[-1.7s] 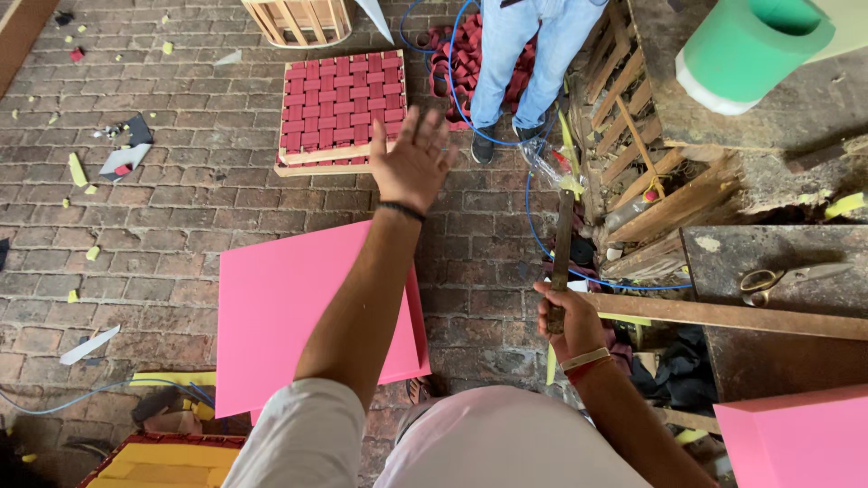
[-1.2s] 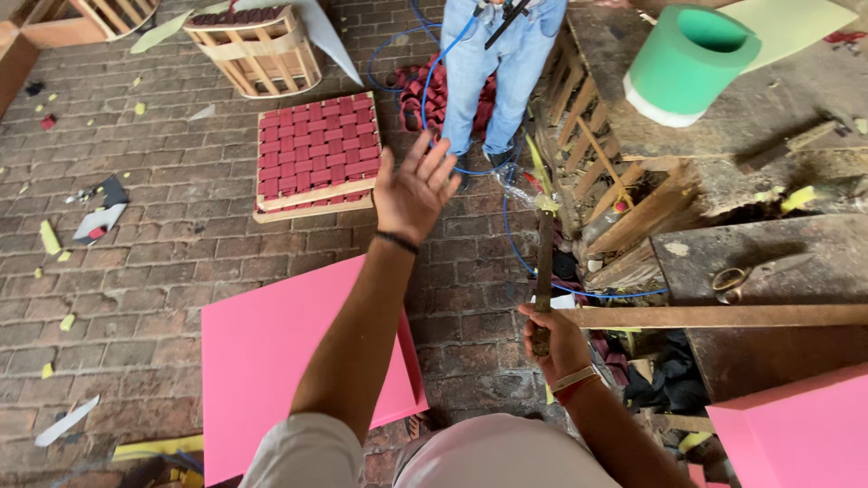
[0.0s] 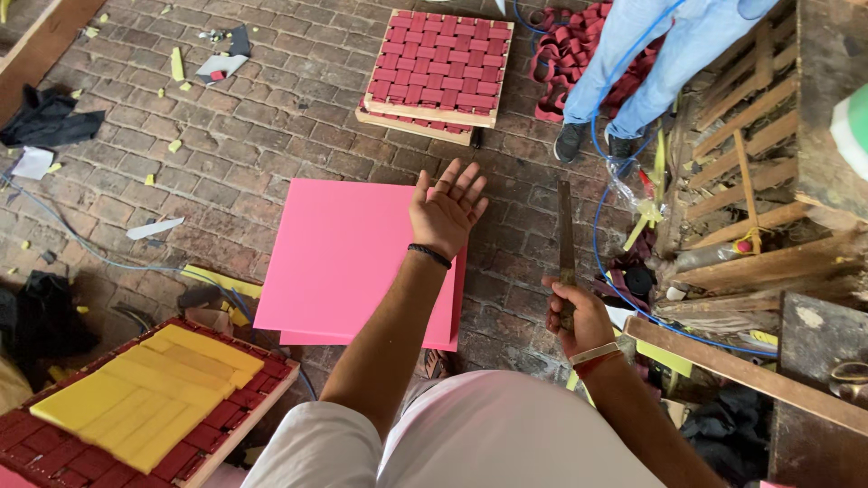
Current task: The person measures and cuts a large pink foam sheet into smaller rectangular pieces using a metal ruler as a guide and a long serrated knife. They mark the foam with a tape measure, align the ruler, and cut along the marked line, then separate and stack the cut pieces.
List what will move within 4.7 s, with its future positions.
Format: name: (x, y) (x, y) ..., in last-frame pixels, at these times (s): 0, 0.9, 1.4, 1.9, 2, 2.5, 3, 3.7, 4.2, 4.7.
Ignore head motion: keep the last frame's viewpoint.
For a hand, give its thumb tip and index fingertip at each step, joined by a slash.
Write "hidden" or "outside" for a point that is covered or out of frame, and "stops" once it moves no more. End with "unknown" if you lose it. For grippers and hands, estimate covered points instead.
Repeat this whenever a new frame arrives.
metal ruler blade: (567, 253) (507, 248) (550, 265) (651, 297) (694, 307) outside outside outside outside outside
left hand: (423, 173)/(460, 160) (377, 162)/(410, 146) (447, 158)/(482, 145) (539, 181)/(575, 175) (562, 195)/(599, 194) (690, 312)/(715, 326) (705, 341)/(729, 365) (719, 419)/(741, 452) (644, 395)/(673, 410) (612, 281)/(643, 288)
right hand: (560, 286)/(546, 283) (506, 282)/(496, 281) (545, 298)/(533, 296) (622, 332)/(613, 328) (648, 350)/(640, 343) outside outside outside outside outside

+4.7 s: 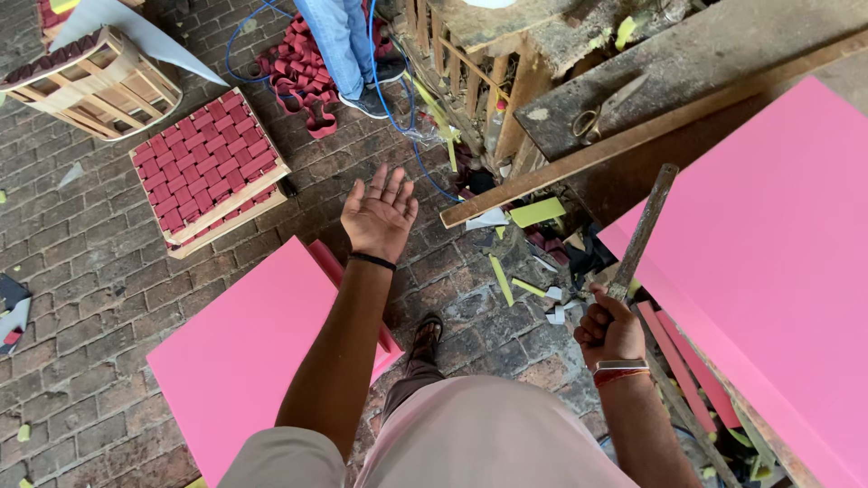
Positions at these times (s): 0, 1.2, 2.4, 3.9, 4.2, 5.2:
metal ruler blade: (632, 255) (540, 190) (615, 258) outside outside outside
blue and white tape measure: hidden hidden (311, 115) (842, 436) (808, 452) outside
large pink foam sheet: (793, 285) (793, 285) (793, 285) outside outside outside
left hand: (359, 181)/(386, 168) (208, 77)/(222, 68) (305, 113)/(309, 117) outside (835, 435)/(835, 453) outside
right hand: (603, 294)/(597, 290) (513, 234)/(510, 233) (587, 297)/(581, 295) outside outside outside

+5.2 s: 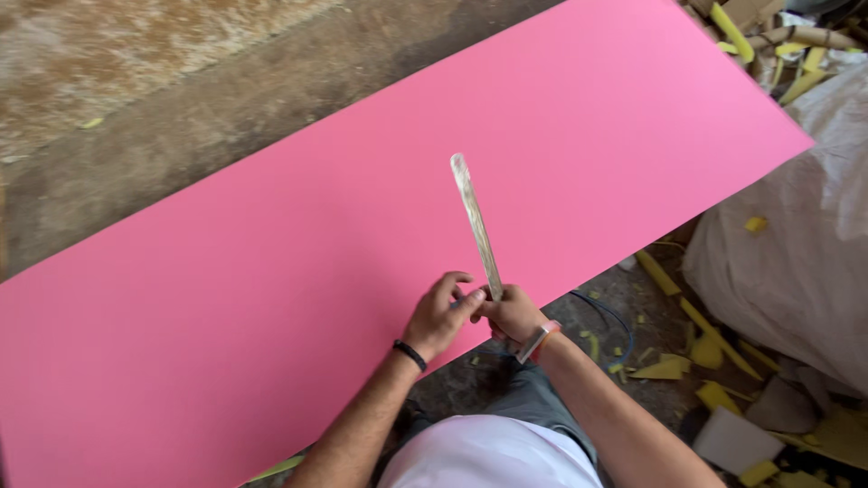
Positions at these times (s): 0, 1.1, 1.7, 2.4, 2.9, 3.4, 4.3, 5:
metal ruler blade: (483, 244) (767, 73) (680, 114) (521, 191) (530, 183) (574, 296) (548, 307) (558, 326)
blue and white tape measure: (461, 301) (439, 275) (451, 265) (449, 266) (405, 293) (425, 291) (429, 288) (431, 285)
left hand: (482, 294)/(473, 282) (453, 271)/(449, 270) (460, 257)/(457, 257) (461, 259)/(457, 258) (417, 283)/(411, 280) (433, 282)/(430, 281) (438, 281)/(435, 279) (441, 280)/(438, 278)
right hand: (470, 304)/(469, 310) (737, 115)/(751, 115) (681, 149)/(672, 150) (523, 219)/(533, 212) (526, 212)/(536, 208) (557, 288)/(558, 268) (534, 296)/(528, 273) (540, 298)/(531, 280)

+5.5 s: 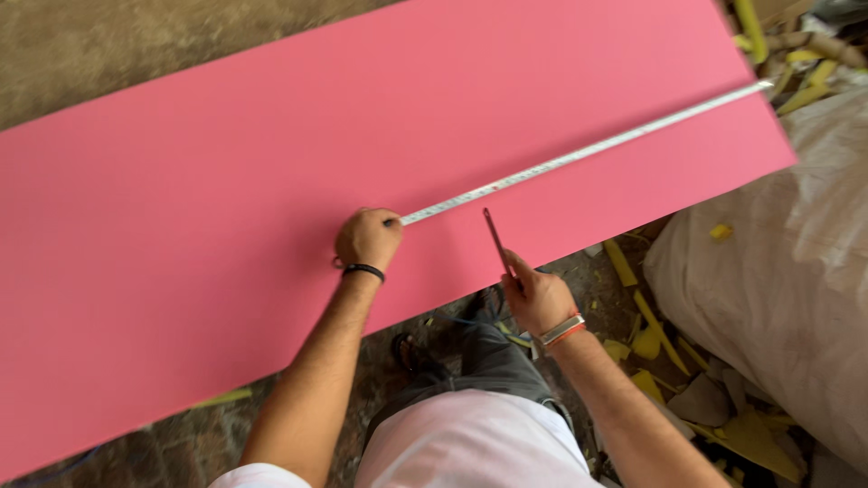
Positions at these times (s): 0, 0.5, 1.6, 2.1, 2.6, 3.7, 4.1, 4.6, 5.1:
metal ruler blade: (518, 287) (493, 231) (457, 173) (452, 169) (450, 174) (467, 192) (476, 217) (483, 227) (482, 225)
blue and white tape measure: (385, 225) (339, 99) (331, 94) (332, 99) (332, 98) (337, 98) (338, 106) (347, 105) (337, 109)
left hand: (393, 218)/(395, 218) (347, 114)/(350, 113) (348, 109)/(345, 103) (350, 114)/(348, 110) (351, 115)/(348, 109) (354, 113)/(353, 107) (355, 118)/(353, 113) (356, 116)/(358, 116) (349, 118)/(347, 116)
right hand: (506, 279)/(504, 253) (475, 206)/(472, 183) (443, 151)/(440, 120) (439, 145)/(434, 117) (441, 149)/(437, 122) (450, 165)/(445, 142) (456, 189)/(455, 167) (463, 200)/(461, 178) (459, 199)/(459, 175)

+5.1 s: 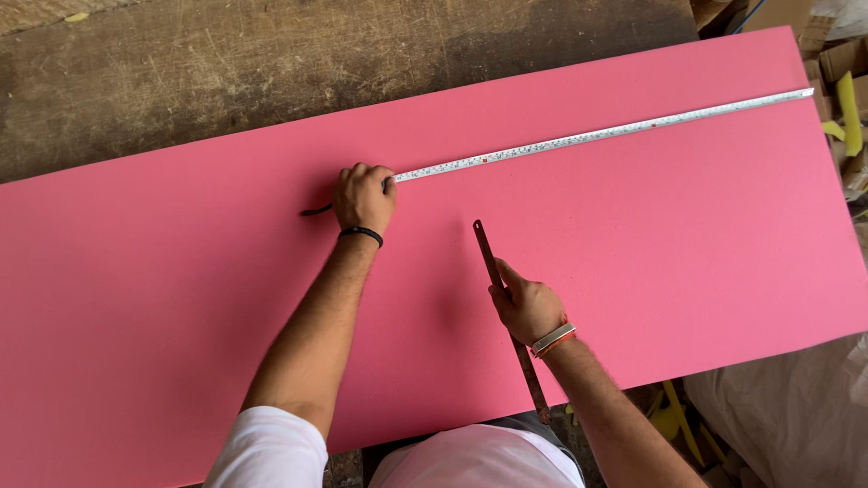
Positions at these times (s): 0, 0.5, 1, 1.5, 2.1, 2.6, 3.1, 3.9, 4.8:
metal ruler blade: (511, 320) (508, 301) (416, 248) (219, 313) (134, 348) (171, 345) (344, 418) (538, 442) (520, 422)
blue and white tape measure: (378, 184) (381, 183) (212, 271) (81, 336) (74, 365) stops
long wooden plank: hidden hidden outside outside outside outside outside (487, 312) (512, 324)
left hand: (391, 178)/(389, 175) (396, 171)/(395, 169) (237, 245)/(235, 246) (160, 304)/(119, 286) (32, 419)/outside outside (234, 404)/(218, 400) (510, 295)/(478, 248) (499, 273)/(471, 222)
right hand: (492, 288)/(497, 258) (498, 281)/(505, 257) (403, 241)/(408, 247) (179, 310)/(191, 306) (103, 354)/(121, 342) (147, 354)/(151, 353) (325, 418)/(316, 412) (527, 436)/(531, 422) (511, 422)/(515, 388)

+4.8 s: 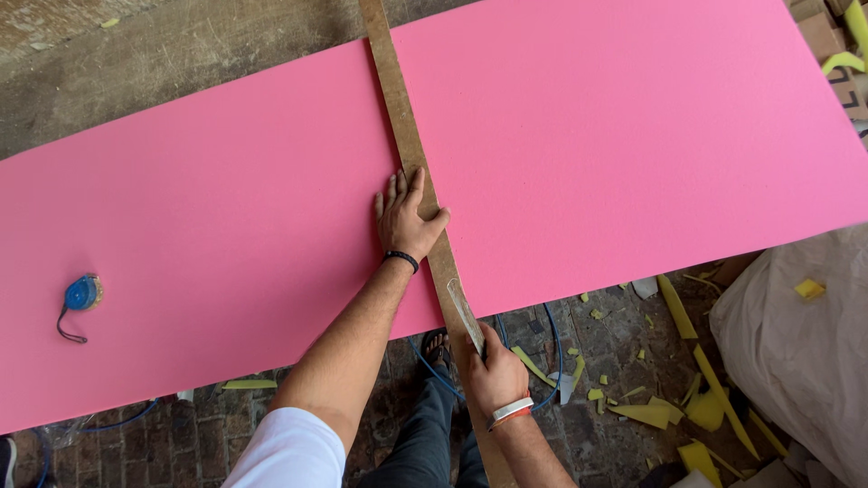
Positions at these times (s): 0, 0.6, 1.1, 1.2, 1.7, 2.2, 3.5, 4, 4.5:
metal ruler blade: (484, 355) (479, 348) (478, 353) (478, 353) (475, 356) (476, 354) (467, 201) (431, 108) (441, 168)
long wooden plank: (427, 210) (433, 228) (434, 229) (435, 229) (428, 211) (425, 201) (422, 193) (407, 145) (416, 170)
left hand: (452, 207)/(420, 158) (454, 208)/(424, 159) (455, 208)/(424, 161) (454, 209)/(424, 161) (449, 211)/(420, 163) (449, 211)/(420, 165) (442, 242)/(421, 157) (456, 248)/(431, 164) (447, 239)/(432, 162)
right hand: (474, 353)/(480, 323) (471, 352)/(477, 323) (469, 352)/(475, 326) (469, 350)/(475, 325) (467, 358)/(473, 325) (469, 353)/(476, 323) (471, 235)/(484, 200) (424, 97)/(423, 66) (438, 153)/(437, 120)

